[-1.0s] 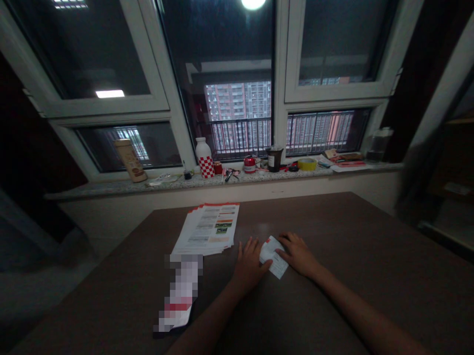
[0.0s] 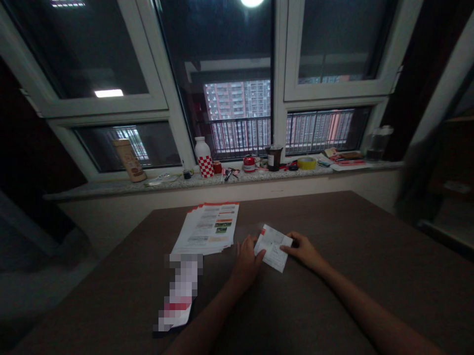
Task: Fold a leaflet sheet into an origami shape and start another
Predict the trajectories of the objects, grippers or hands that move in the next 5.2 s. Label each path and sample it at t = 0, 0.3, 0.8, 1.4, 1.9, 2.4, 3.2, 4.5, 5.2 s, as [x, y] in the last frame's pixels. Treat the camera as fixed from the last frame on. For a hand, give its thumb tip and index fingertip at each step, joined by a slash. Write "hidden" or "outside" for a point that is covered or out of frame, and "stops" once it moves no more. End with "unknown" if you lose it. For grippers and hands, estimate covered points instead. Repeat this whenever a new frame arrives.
folded white leaflet sheet: [273, 248] [280, 238] [271, 245] [271, 250] [270, 246] [270, 249] [268, 249] [269, 251] [273, 257]
left hand: [262, 251]/[259, 240] [263, 250]/[254, 231] [261, 252]/[266, 249] [264, 265]/[266, 252] [262, 257]/[262, 256] [259, 250]/[262, 251] [261, 251]/[263, 253] [265, 255]/[268, 253] [270, 263]/[274, 255]
right hand: [281, 247]/[285, 244] [288, 236]/[289, 235] [281, 256]/[274, 252] [283, 259]/[275, 250] [284, 254]/[282, 254] [281, 250]/[282, 253] [278, 253]/[276, 250] [279, 249]/[276, 245] [278, 252]/[271, 242]

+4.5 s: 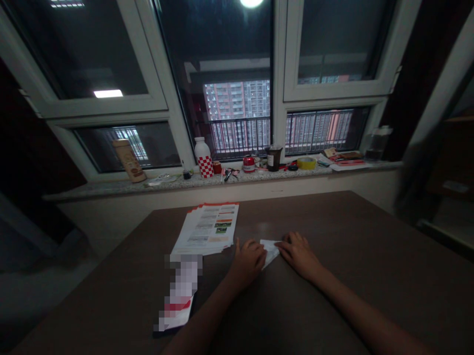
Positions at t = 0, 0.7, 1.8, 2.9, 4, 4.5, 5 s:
right hand: [279, 249]/[276, 245] [278, 252]/[271, 242] [280, 255]/[272, 251] [279, 255]/[274, 253] [273, 252]/[272, 251] [274, 254]/[272, 251] [275, 261]/[272, 251]

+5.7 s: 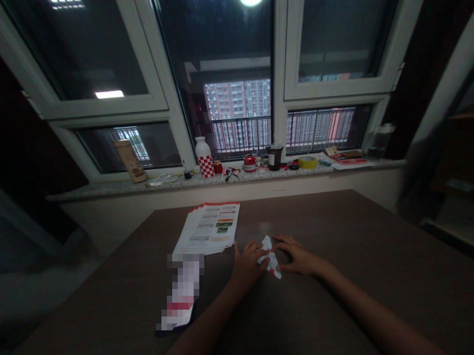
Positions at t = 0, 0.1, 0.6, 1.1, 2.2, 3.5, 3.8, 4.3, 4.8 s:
right hand: [278, 272]/[273, 252] [279, 276]/[272, 252] [279, 259]/[273, 251] [278, 255]/[273, 251] [278, 249]/[273, 245] [278, 248]/[274, 245] [277, 249]/[275, 245] [278, 255]/[275, 246] [278, 263]/[275, 246]

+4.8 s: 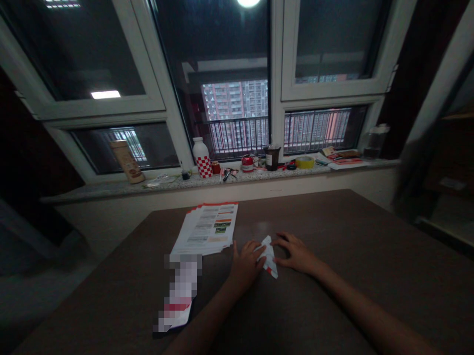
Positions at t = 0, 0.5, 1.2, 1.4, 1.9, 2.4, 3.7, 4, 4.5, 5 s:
right hand: [276, 262]/[272, 245] [278, 274]/[272, 244] [277, 266]/[273, 249] [276, 263]/[273, 246] [279, 280]/[273, 246] [277, 254]/[273, 253] [274, 249]/[271, 243] [274, 253]/[271, 242] [277, 274]/[271, 243] [276, 261]/[274, 239]

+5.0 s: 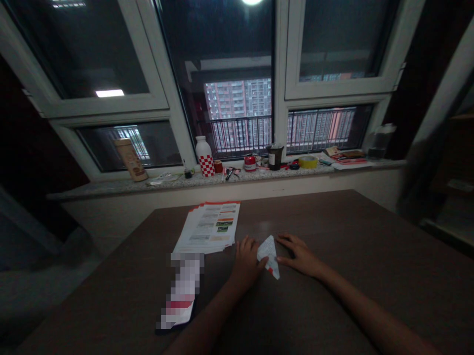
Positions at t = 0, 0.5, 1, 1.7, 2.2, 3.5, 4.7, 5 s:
folded white leaflet sheet: [270, 255] [271, 256] [277, 248] [274, 247] [273, 251] [274, 249] [272, 254] [271, 254]
left hand: [265, 259]/[261, 243] [267, 260]/[264, 245] [265, 257]/[265, 243] [271, 256]/[275, 244] [272, 257]/[272, 247] [265, 252]/[267, 244] [260, 251]/[264, 252] [262, 253]/[263, 249]
right hand: [278, 261]/[276, 239] [278, 254]/[275, 246] [281, 242]/[281, 244] [279, 243]/[276, 244] [276, 248]/[274, 247] [281, 246]/[276, 238] [285, 254]/[282, 255] [281, 254]/[278, 252]

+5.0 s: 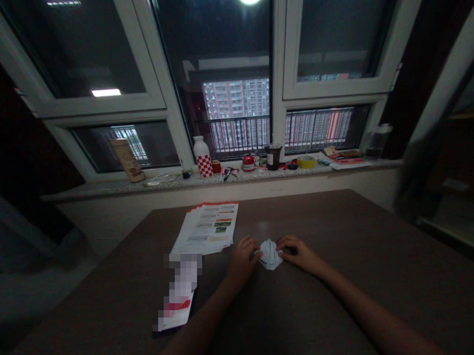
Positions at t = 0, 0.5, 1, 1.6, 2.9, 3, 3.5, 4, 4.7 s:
folded white leaflet sheet: [270, 254] [270, 254] [269, 253] [272, 253] [272, 263] [273, 264] [273, 268] [274, 259] [274, 255]
right hand: [279, 255]/[276, 252] [276, 260]/[273, 251] [276, 257]/[274, 246] [279, 244]/[279, 243] [275, 246]/[275, 251] [275, 245]/[276, 251] [274, 247]/[275, 253] [278, 242]/[278, 248] [279, 240]/[280, 248]

